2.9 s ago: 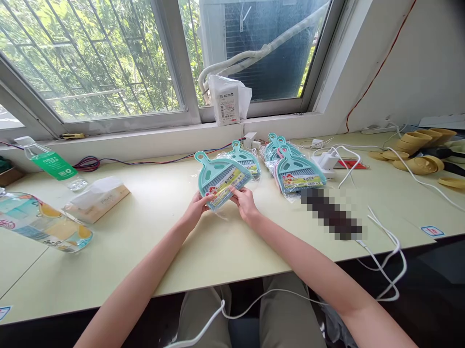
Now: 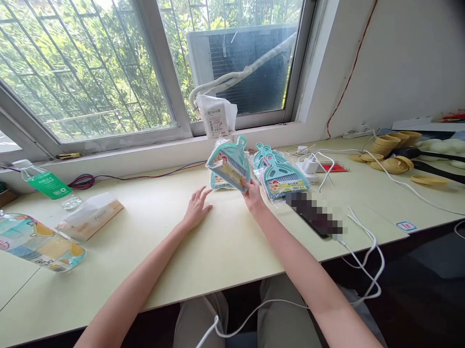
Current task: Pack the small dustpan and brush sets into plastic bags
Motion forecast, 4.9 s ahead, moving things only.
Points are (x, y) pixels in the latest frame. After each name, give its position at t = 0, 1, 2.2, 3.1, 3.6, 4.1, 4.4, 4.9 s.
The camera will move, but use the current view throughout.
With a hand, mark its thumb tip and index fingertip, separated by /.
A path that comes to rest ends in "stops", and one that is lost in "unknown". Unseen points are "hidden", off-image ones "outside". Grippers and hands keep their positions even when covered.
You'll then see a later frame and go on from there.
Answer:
teal dustpan: (230, 162) (234, 173) (233, 175) (234, 177) (217, 177) (189, 181) (200, 187) (202, 194)
small teal hand brush: (231, 159) (234, 170) (233, 172) (234, 174) (215, 174) (187, 180) (198, 184) (200, 192)
yellow printed label card: (230, 172) (233, 183) (234, 186) (237, 187) (221, 187) (198, 188) (209, 194) (211, 198)
clear plastic bag: (230, 165) (228, 175) (233, 176) (233, 179) (215, 180) (186, 182) (194, 189) (195, 191)
left hand: (213, 204)/(214, 189) (217, 183)/(214, 181) (197, 189)/(198, 185) (199, 190)/(202, 186) (209, 182)/(207, 176) (184, 189)/(183, 187) (187, 190)/(193, 189) (178, 187)/(184, 191)
right hand: (241, 178)/(243, 174) (248, 181)/(252, 176) (251, 176)/(251, 170) (256, 180)/(253, 177) (243, 173)/(239, 170) (209, 192)/(208, 191) (220, 187)/(223, 186) (217, 190)/(219, 185)

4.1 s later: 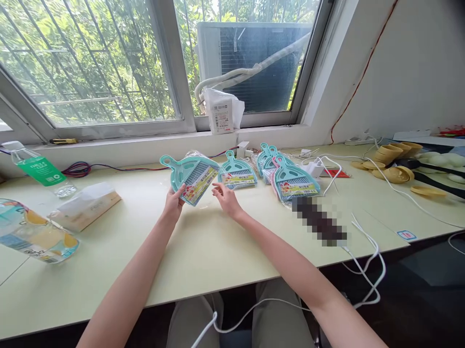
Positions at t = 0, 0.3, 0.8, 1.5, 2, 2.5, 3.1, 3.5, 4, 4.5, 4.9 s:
teal dustpan: (192, 177) (203, 183) (204, 191) (202, 195) (208, 188) (207, 188) (204, 189) (195, 189) (195, 189) (210, 199) (195, 201)
small teal hand brush: (190, 175) (201, 180) (202, 189) (199, 194) (205, 187) (205, 186) (202, 187) (194, 187) (194, 187) (209, 197) (231, 196)
yellow printed label card: (201, 185) (212, 191) (214, 196) (212, 200) (218, 191) (218, 191) (216, 191) (225, 195) (225, 206) hidden hidden
clear plastic bag: (194, 177) (203, 184) (203, 187) (195, 190) (170, 189) (143, 190) (161, 185) stops
left hand: (186, 185)/(185, 182) (189, 186)/(195, 185) (180, 182)/(185, 187) (178, 181)/(176, 179) (145, 187)/(146, 187) (153, 194)/(152, 187) (174, 181)/(181, 178) (183, 183)/(184, 181) (177, 181)/(182, 183) (203, 186)/(203, 198) (185, 181)/(187, 191)
right hand: (212, 189)/(211, 188) (223, 185)/(226, 184) (220, 188)/(222, 183) (217, 192)/(217, 184) (223, 185)/(225, 180) (223, 185)/(226, 181) (222, 185)/(224, 182) (226, 187)/(224, 188) (228, 183)/(229, 184) (212, 190)/(215, 191) (231, 174)/(232, 188)

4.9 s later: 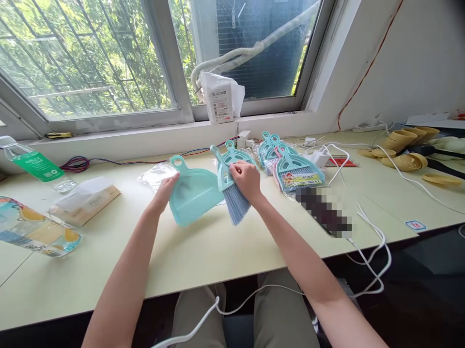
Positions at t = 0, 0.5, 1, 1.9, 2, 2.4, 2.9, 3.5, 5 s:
teal dustpan: (193, 194) (191, 205) (186, 197) (215, 210) (214, 207) (187, 177) (191, 181) (198, 187) (207, 178)
small teal hand brush: (230, 188) (231, 202) (217, 193) (214, 205) (214, 202) (185, 175) (189, 179) (196, 183) (204, 175)
yellow printed label card: hidden hidden hidden hidden hidden (216, 200) (222, 209) (210, 201) (215, 181)
left hand: (182, 173)/(185, 184) (183, 190)/(182, 191) (186, 179)/(188, 181) (209, 194)/(212, 196) (207, 196)/(211, 196) (179, 180)/(181, 175) (186, 185)/(185, 178) (194, 187)/(193, 179) (182, 179)/(181, 174)
right hand: (230, 165)/(231, 179) (233, 186)/(234, 185) (222, 180)/(224, 179) (212, 191)/(214, 187) (214, 184)/(214, 185) (220, 200)/(214, 195) (216, 211)/(207, 205) (218, 187)/(220, 187) (216, 185)/(219, 180)

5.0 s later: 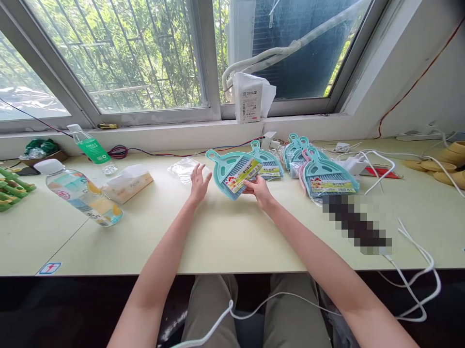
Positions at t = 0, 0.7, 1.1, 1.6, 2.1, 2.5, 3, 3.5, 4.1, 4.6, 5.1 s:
teal dustpan: (234, 173) (233, 178) (229, 184) (222, 187) (226, 185) (234, 174) (241, 169) (236, 172) (234, 171) (234, 172) (239, 167)
small teal hand brush: (232, 170) (231, 175) (227, 181) (220, 185) (224, 182) (231, 170) (239, 166) (234, 168) (232, 167) (232, 168) (237, 163)
yellow printed label card: (243, 176) (242, 179) (238, 183) (233, 185) (236, 184) (241, 177) (247, 174) (243, 176) (242, 175) (241, 176) (249, 172)
clear plastic bag: (184, 170) (198, 178) (200, 171) (200, 170) (210, 167) (221, 156) (230, 157) (225, 159) (228, 158) (229, 159) (235, 157)
left hand: (211, 172)/(209, 167) (210, 185)/(209, 185) (195, 178)/(197, 179) (188, 175)/(189, 175) (208, 174)/(211, 176) (213, 169)/(201, 164) (226, 176)/(235, 177) (224, 176)/(229, 176) (224, 177)/(227, 176) (225, 177)/(227, 176) (232, 182)/(241, 185)
right hand: (242, 181)/(246, 176) (244, 183)/(246, 179) (240, 188)/(242, 182) (237, 190)/(237, 183) (237, 188)/(239, 183) (240, 182)/(244, 178) (245, 179)/(249, 176) (243, 180)/(246, 174) (242, 179)/(258, 162) (241, 182)/(251, 174) (246, 178)/(249, 173)

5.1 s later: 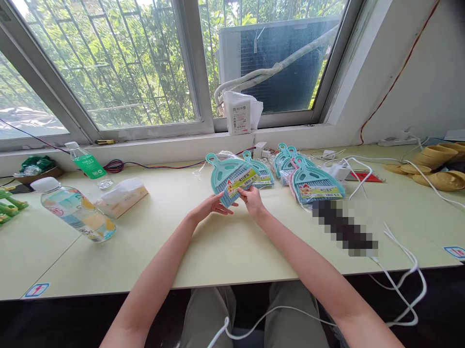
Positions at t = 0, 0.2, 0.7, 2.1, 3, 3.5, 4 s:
teal dustpan: (230, 178) (232, 178) (228, 183) (224, 188) (235, 175) stops
small teal hand brush: (228, 174) (230, 175) (226, 179) (223, 184) (234, 171) stops
yellow printed label card: (240, 182) (239, 182) (234, 186) (233, 189) (242, 181) stops
clear plastic bag: (224, 169) (225, 170) (221, 174) (223, 182) (234, 172) stops
left hand: (224, 192)/(234, 194) (224, 188)/(220, 181) (220, 192)/(227, 183) (224, 195)/(229, 188) (228, 191)/(219, 177) (227, 186)/(226, 181) (234, 192)/(232, 184)
right hand: (237, 188)/(240, 183) (238, 188)/(241, 182) (233, 191)/(237, 187) (229, 196)/(233, 191) (241, 185)/(245, 183) stops

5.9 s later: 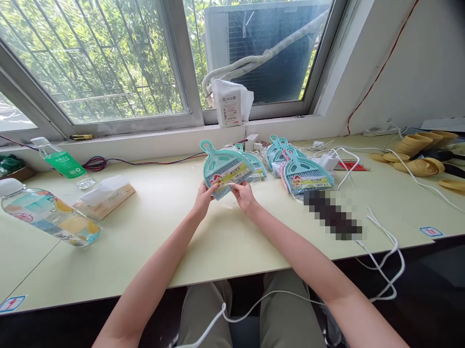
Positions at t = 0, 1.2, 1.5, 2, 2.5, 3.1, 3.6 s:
teal dustpan: (225, 169) (213, 174) (219, 177) (225, 173) (219, 175) (223, 173) (225, 166)
small teal hand brush: (223, 165) (212, 171) (217, 173) (223, 169) (217, 171) (222, 170) (225, 162)
yellow printed label card: (230, 176) (216, 180) (222, 184) (226, 182) (221, 182) (225, 182) (224, 177)
clear plastic bag: (226, 172) (214, 174) (219, 179) (224, 176) (219, 177) (223, 176) (224, 169)
right hand: (230, 181)/(234, 174) (235, 176)/(232, 167) (238, 172)/(236, 173) (245, 169)/(241, 169) (233, 178)/(232, 170) (236, 180)/(239, 174) (238, 177)/(242, 173)

